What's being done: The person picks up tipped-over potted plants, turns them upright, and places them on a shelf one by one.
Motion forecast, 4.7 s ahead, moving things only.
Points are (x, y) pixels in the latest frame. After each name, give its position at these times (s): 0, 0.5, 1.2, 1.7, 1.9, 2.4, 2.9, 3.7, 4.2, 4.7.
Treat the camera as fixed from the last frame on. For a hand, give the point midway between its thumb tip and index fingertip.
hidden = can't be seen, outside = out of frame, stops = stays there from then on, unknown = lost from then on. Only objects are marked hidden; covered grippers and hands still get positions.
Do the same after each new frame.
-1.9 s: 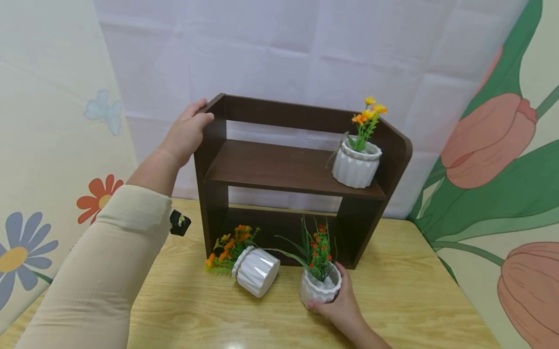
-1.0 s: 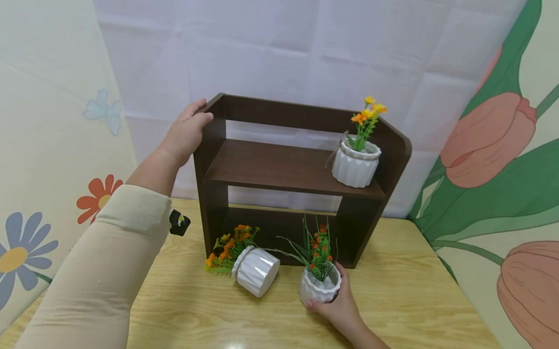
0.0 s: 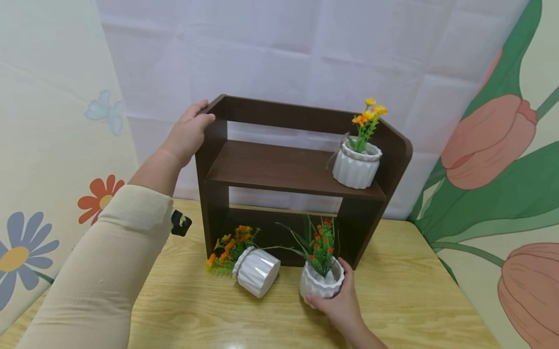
white pot with small red flowers and long grass: (321, 277) (329, 268) (330, 253) (328, 236) (328, 228) (325, 209) (320, 192) (313, 166) (313, 160) (311, 157)
right hand: (313, 276) (320, 268) (322, 250) (321, 234) (320, 226) (316, 207) (314, 189) (304, 163) (305, 157) (303, 152)

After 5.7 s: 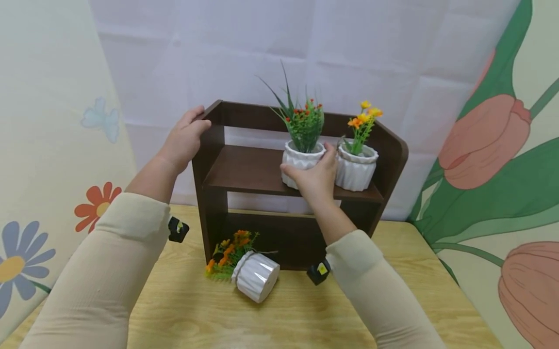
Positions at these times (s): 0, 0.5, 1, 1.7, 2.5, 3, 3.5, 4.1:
right hand: (294, 152) (294, 151) (294, 151) (297, 152) (301, 165) (300, 173) (298, 183) (287, 201)

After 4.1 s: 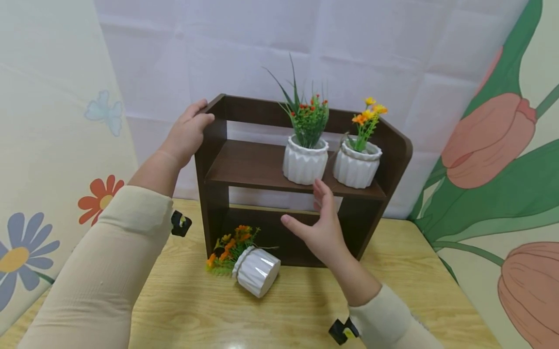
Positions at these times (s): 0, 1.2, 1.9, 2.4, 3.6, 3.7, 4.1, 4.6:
right hand: (290, 197) (265, 229) (254, 243) (244, 250) (235, 261) stops

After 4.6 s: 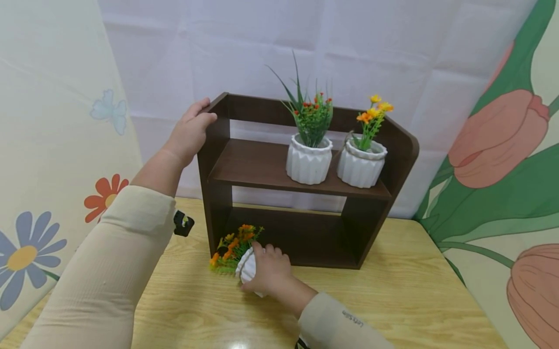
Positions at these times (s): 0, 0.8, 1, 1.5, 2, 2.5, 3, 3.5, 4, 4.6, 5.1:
white pot with bushy yellow and orange flowers: (253, 267) (254, 267) (255, 267) (258, 270) (265, 269) (271, 270) (274, 270) (278, 270) (282, 272) (286, 275) (289, 277)
right hand: (238, 264) (239, 263) (240, 264) (245, 265) (252, 264) (258, 264) (264, 264) (268, 265) (273, 266) (278, 269) (281, 271)

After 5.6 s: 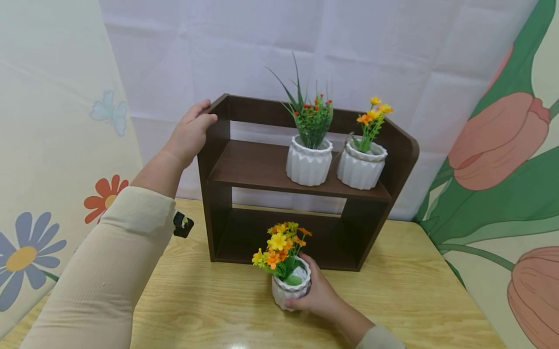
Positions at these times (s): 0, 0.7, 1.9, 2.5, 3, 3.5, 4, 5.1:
white pot with bushy yellow and orange flowers: (291, 280) (292, 282) (291, 284) (288, 280) (285, 268) (277, 247) (271, 209) (254, 160)
right hand: (283, 275) (284, 278) (283, 281) (279, 276) (275, 264) (267, 243) (262, 202) (246, 152)

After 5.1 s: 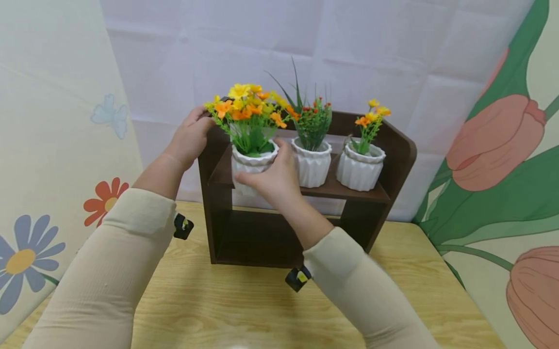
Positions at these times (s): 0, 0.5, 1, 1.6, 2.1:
right hand: (246, 154) (242, 146) (243, 143) unknown

